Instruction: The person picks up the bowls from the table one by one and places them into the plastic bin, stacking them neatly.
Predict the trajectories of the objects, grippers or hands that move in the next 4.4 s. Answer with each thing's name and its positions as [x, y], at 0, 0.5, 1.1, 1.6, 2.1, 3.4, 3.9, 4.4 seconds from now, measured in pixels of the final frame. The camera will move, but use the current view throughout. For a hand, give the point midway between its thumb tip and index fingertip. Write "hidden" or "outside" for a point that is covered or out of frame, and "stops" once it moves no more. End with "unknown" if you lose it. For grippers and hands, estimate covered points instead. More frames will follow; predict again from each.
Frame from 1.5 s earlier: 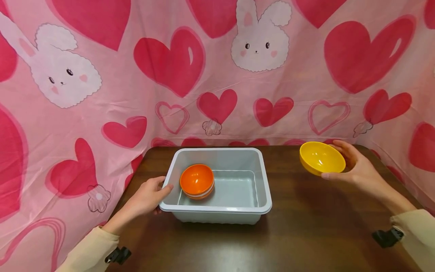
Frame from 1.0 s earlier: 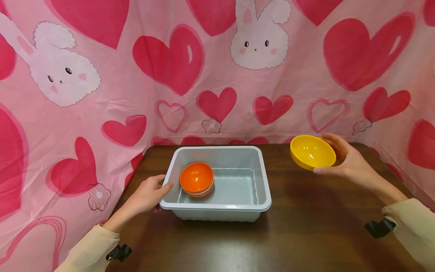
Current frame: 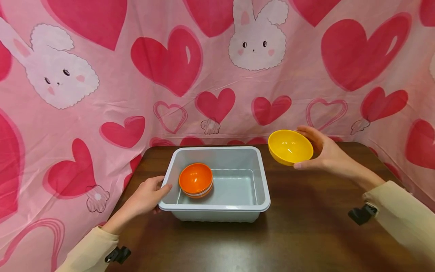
yellow plastic bowl: [290, 148] [273, 147] [263, 147] [248, 145] [232, 144] [203, 149] [196, 152] [194, 156]
right hand: [299, 146] [279, 145] [267, 144] [254, 142] [237, 140] [205, 145] [198, 147] [196, 152]

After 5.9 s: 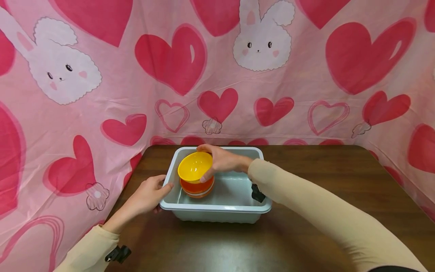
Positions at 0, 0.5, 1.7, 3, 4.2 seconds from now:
yellow plastic bowl: [195, 168] [195, 169] [195, 176] stops
right hand: [197, 164] [197, 166] [196, 173] [198, 177] [197, 178]

